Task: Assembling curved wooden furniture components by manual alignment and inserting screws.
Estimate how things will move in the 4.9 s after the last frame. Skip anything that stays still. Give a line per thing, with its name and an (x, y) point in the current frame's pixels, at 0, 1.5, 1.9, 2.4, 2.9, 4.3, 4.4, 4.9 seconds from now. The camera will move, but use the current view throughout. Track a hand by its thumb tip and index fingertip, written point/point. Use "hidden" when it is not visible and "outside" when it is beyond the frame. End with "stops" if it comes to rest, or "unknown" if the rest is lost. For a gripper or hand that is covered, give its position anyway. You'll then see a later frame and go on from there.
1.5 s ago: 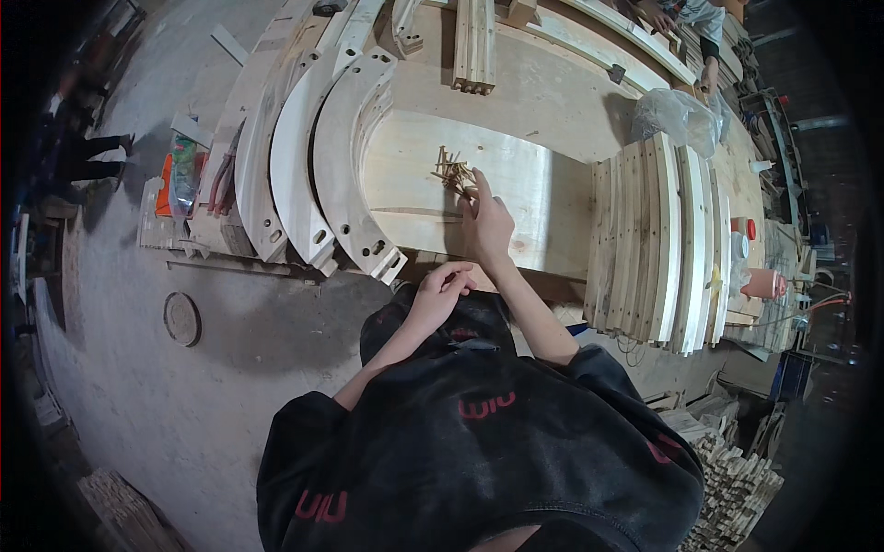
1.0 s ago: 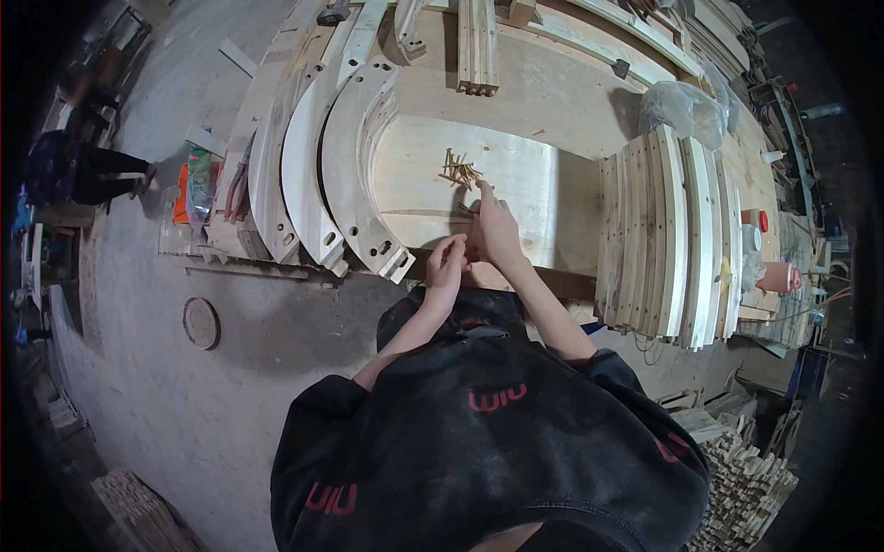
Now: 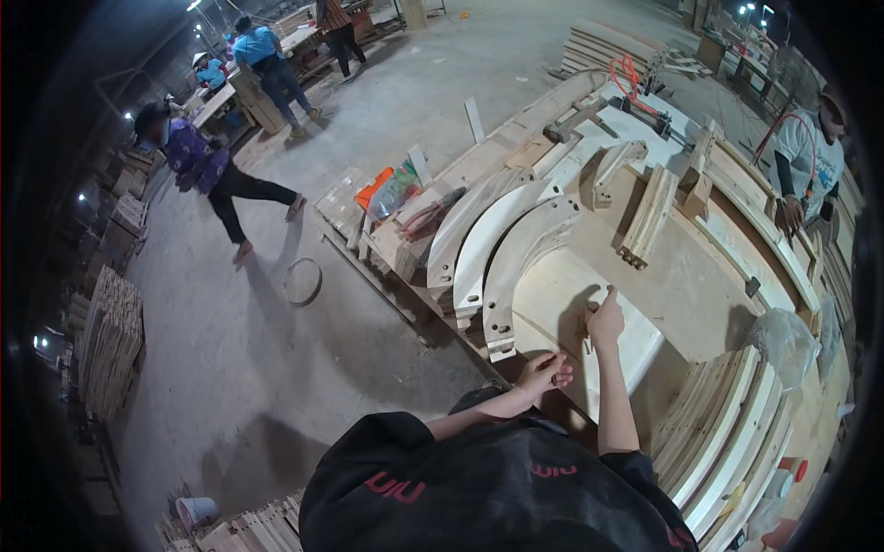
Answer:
bunch of brass screws: (558, 377) (572, 360) (572, 369) (561, 360) (566, 361) (555, 373) (548, 371) (556, 359)
left hand: (560, 358)/(564, 355) (583, 353)/(585, 360) (574, 347)/(577, 360) (558, 345)/(567, 341) (561, 344)/(574, 345) (560, 351)/(563, 349) (561, 350)/(561, 347) (570, 335)/(569, 331)
right hand: (592, 311)/(610, 288) (594, 343)/(611, 321) (592, 350)/(604, 324) (585, 353)/(600, 328) (572, 361)/(591, 334) (624, 285)/(622, 268) (623, 284)/(624, 268) (631, 304)/(641, 282)

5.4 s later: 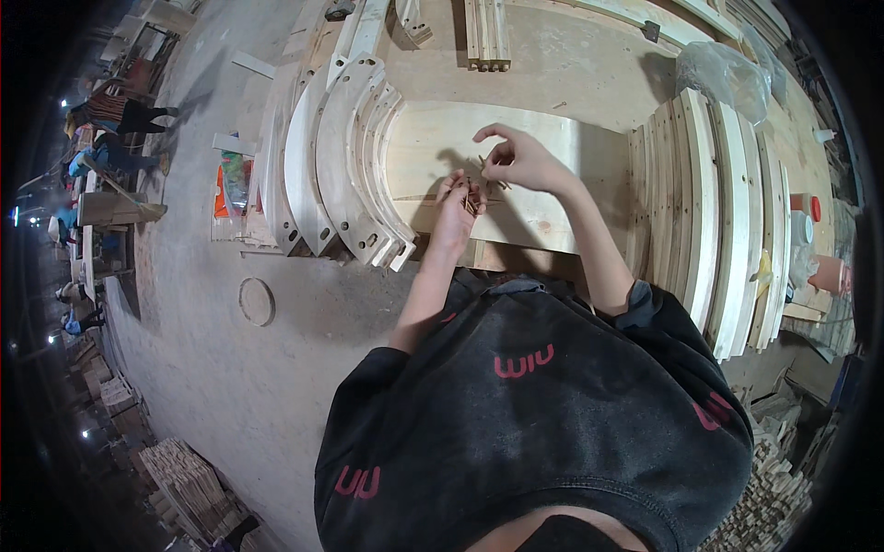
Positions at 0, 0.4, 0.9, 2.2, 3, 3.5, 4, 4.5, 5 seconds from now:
bunch of brass screws: (472, 200) (470, 201) (478, 177) (472, 203) (476, 218) stops
left hand: (463, 181)/(465, 172) (472, 180)/(473, 177) (492, 176)/(482, 178) (463, 174)/(477, 189) (466, 195)/(474, 197) (471, 194)/(484, 193) (473, 192)/(474, 183) (464, 189)/(478, 187) (479, 194)/(478, 179)
right hand: (489, 172)/(479, 146) (510, 173)/(510, 145) (511, 175)/(515, 147) (509, 161)/(513, 132) (542, 115)/(563, 93) (518, 166)/(501, 138) (493, 181)/(487, 151) (499, 176)/(486, 145) (532, 141)/(533, 119)

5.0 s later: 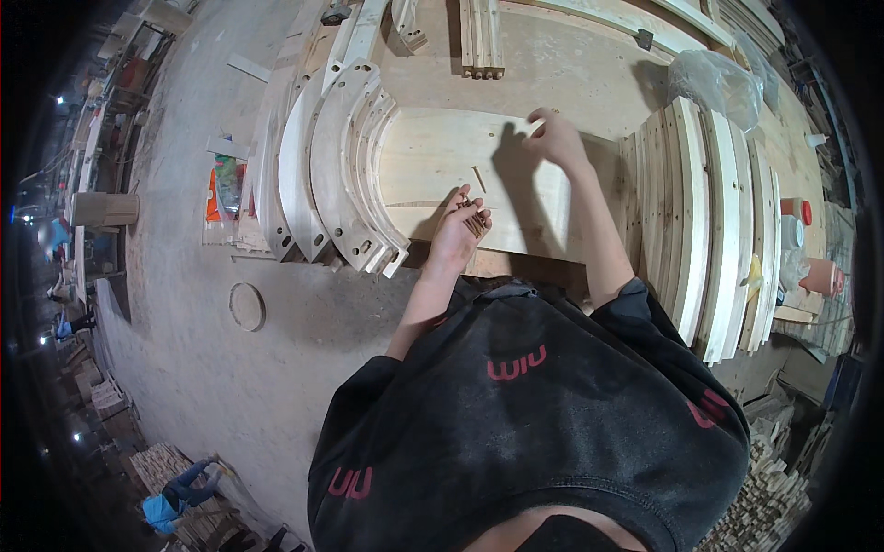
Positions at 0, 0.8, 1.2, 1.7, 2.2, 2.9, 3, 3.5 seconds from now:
bunch of brass screws: (472, 221) (471, 225) (456, 217) (468, 199) (477, 197) (464, 192) stops
left hand: (470, 201)/(470, 187) (460, 202)/(465, 197) (441, 194)/(454, 189) (450, 182)/(454, 169) (469, 181)/(463, 171) (486, 194)/(473, 172) (466, 190)/(460, 175) (469, 192)/(463, 169)
right hand: (523, 149)/(525, 127) (480, 181)/(484, 156) (464, 195)/(467, 171) (477, 169)/(474, 178) (476, 175)/(466, 183) (470, 169)/(469, 163) (469, 165)/(469, 158) (491, 176)/(494, 166)

